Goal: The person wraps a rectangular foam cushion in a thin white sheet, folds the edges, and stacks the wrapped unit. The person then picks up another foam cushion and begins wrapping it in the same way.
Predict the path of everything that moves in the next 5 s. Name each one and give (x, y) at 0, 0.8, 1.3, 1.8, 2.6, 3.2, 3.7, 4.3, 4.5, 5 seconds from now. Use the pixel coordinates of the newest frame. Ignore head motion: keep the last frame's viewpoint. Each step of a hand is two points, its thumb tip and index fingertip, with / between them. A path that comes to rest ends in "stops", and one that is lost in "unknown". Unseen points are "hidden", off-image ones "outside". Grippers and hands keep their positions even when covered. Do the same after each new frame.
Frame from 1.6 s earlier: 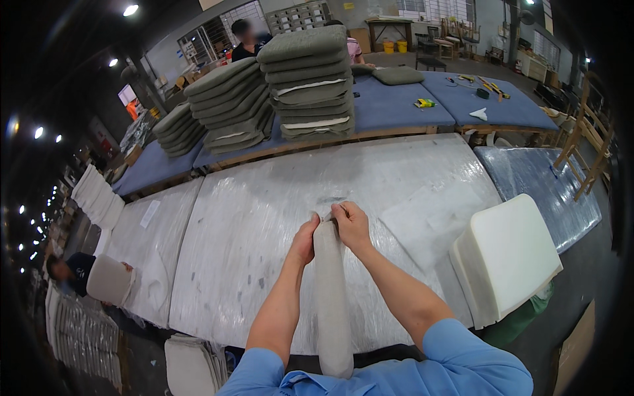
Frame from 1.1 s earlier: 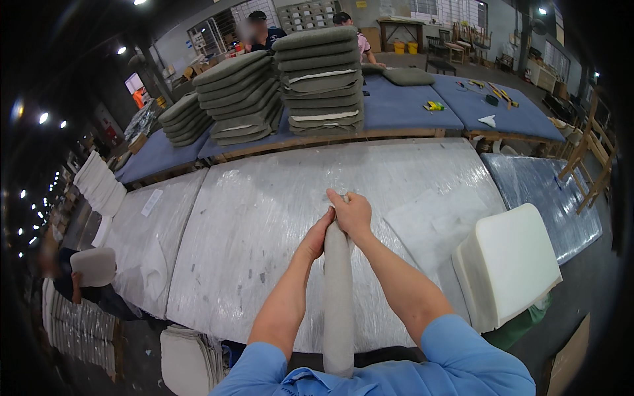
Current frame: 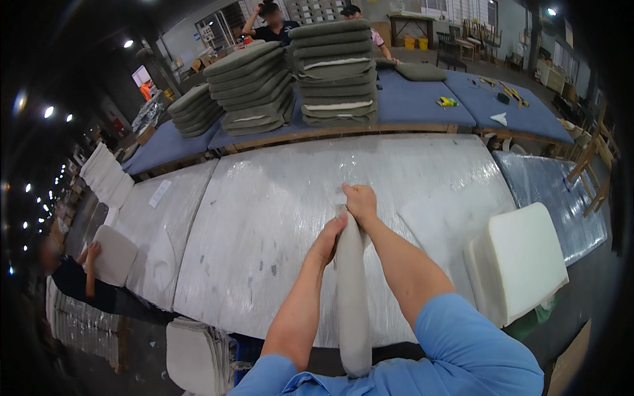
light grey fabric-covered cushion: (353, 292) (348, 287) (342, 292) (348, 285) (352, 286) (355, 282) (356, 278) (356, 281) (357, 280) (376, 274)
left hand: (344, 209)/(356, 216) (323, 205)/(334, 212) (317, 209)/(331, 216) (326, 204)/(339, 211) (334, 204)/(341, 208) (330, 190)/(346, 203) (323, 194)/(340, 201) (334, 191)/(346, 202) (328, 192)/(345, 203) (337, 223)/(332, 216)
right hand: (345, 185)/(349, 199) (326, 186)/(331, 204) (323, 186)/(329, 205) (336, 190)/(340, 203) (337, 183)/(350, 200) (340, 180)/(348, 189) (327, 183)/(335, 190) (326, 188)/(335, 193) (334, 183)/(343, 191) (367, 168)/(375, 181)

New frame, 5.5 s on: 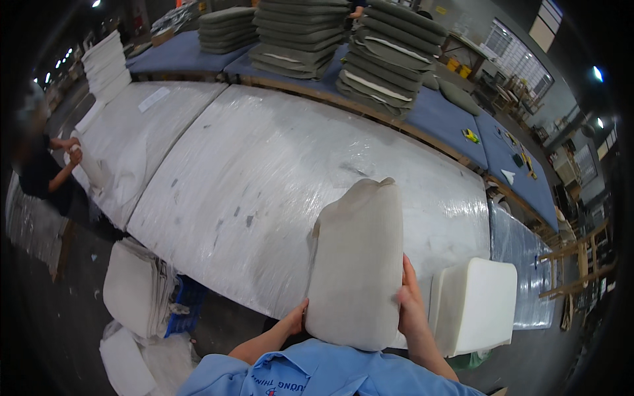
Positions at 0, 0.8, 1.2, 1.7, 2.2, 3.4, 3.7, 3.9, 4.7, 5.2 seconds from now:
light grey fabric-covered cushion: (357, 265) (330, 300) (312, 298) (315, 300) (313, 295) outside outside outside hidden hidden
left hand: (310, 293)/(321, 302) (223, 276)/(237, 282) (234, 279)/(251, 275) (255, 287)/(264, 286) (252, 289)/(259, 287) outside outside unknown
right hand: (406, 286)/(406, 255) (406, 288)/(385, 286) (412, 280)/(393, 282) (384, 283)/(377, 292) (373, 286)/(379, 294) unknown

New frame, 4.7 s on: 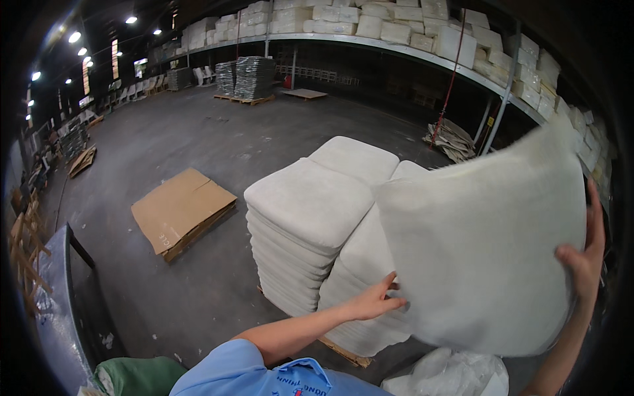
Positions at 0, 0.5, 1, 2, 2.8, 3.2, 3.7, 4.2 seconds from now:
light grey fabric-covered cushion: (483, 247) (401, 163) (352, 124) (356, 98) (353, 153) (353, 149) (356, 156) (356, 156)
left hand: (404, 300)/(402, 271) (392, 168)/(394, 111) (343, 159)/(340, 143) (325, 98)/(323, 98) (326, 155)/(316, 157) (320, 152)/(313, 151) (311, 175)/(308, 164) (293, 167)/(302, 180)
right hand: (553, 249)/(582, 187) (433, 176)/(408, 129) (470, 262)/(477, 263) (405, 125)/(424, 125) (394, 178)/(405, 184) (390, 176)/(402, 181) (439, 229)/(443, 232) (213, 364)/(207, 365)

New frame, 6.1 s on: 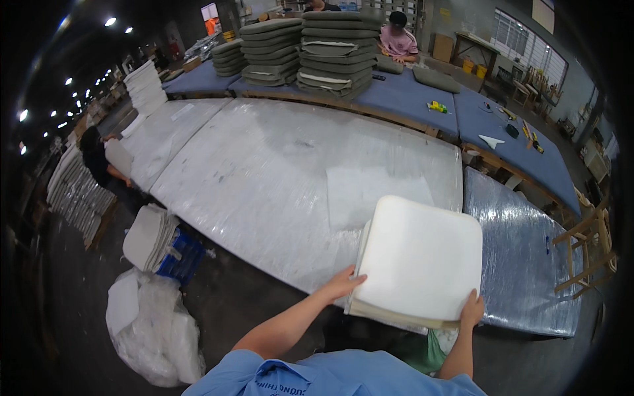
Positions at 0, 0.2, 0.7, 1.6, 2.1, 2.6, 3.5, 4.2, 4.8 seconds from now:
small stack of white foam cushions: (420, 259) (429, 265) (422, 259) (419, 267) (428, 261) (448, 250) (282, 214) (276, 214) (276, 214)
left hand: (366, 280)/(359, 271) (387, 278)/(381, 272) (372, 273)/(372, 282) (371, 266)/(363, 269) (384, 264)/(383, 274) (390, 269)/(395, 272) (225, 204)/(229, 213) (305, 204)/(309, 205) (396, 195)/(393, 192)
right hand: (474, 287)/(475, 296) (486, 300)/(484, 310) (486, 300)/(486, 312) (459, 307)/(463, 321) (479, 282)/(481, 296) (505, 254)/(505, 270) (313, 223)/(315, 234) (374, 251)/(377, 254) (393, 242)/(394, 244)

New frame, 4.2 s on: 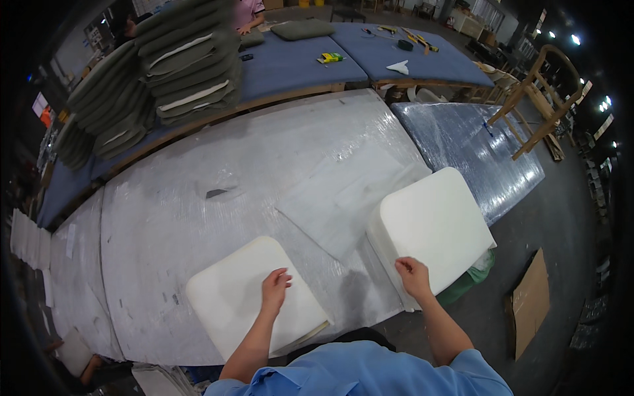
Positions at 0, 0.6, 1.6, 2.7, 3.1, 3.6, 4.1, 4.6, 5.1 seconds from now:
thin translucent white sheet: (339, 201) (339, 201) (347, 176) (252, 315) (244, 301) (248, 302) (245, 298) (263, 311) (228, 317)
left hand: (284, 273)/(286, 267) (349, 184)/(341, 182) (355, 160)/(353, 140) (231, 311)/(254, 314) (240, 307)/(246, 300) (252, 317)/(260, 312) (246, 312)/(256, 314) (250, 336)/(255, 337) (215, 310)/(222, 310)
right hand: (396, 263)/(396, 261) (397, 238)/(398, 239) (395, 236)/(397, 237) (257, 329)/(256, 324) (254, 316)/(252, 308) (243, 307)/(244, 309) (236, 306)/(240, 311) (258, 277)/(266, 284) (223, 319)/(229, 318)

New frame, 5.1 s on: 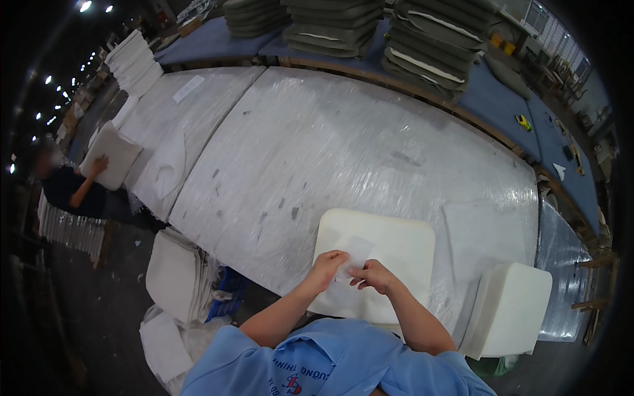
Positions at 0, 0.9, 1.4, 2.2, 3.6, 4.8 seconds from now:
thin translucent white sheet: (351, 267) (336, 250) (337, 248) (334, 246) (371, 259) (378, 292)
left hand: (347, 254)/(352, 258) (331, 244)/(334, 246) (339, 245)/(341, 249) (327, 219)/(334, 222) (367, 268)/(372, 265) (385, 278)/(389, 282)
right hand: (349, 267)/(349, 268) (342, 222)/(343, 226) (343, 223)/(344, 226) (344, 208)/(343, 212) (404, 254)/(387, 256) (389, 275)/(387, 277)

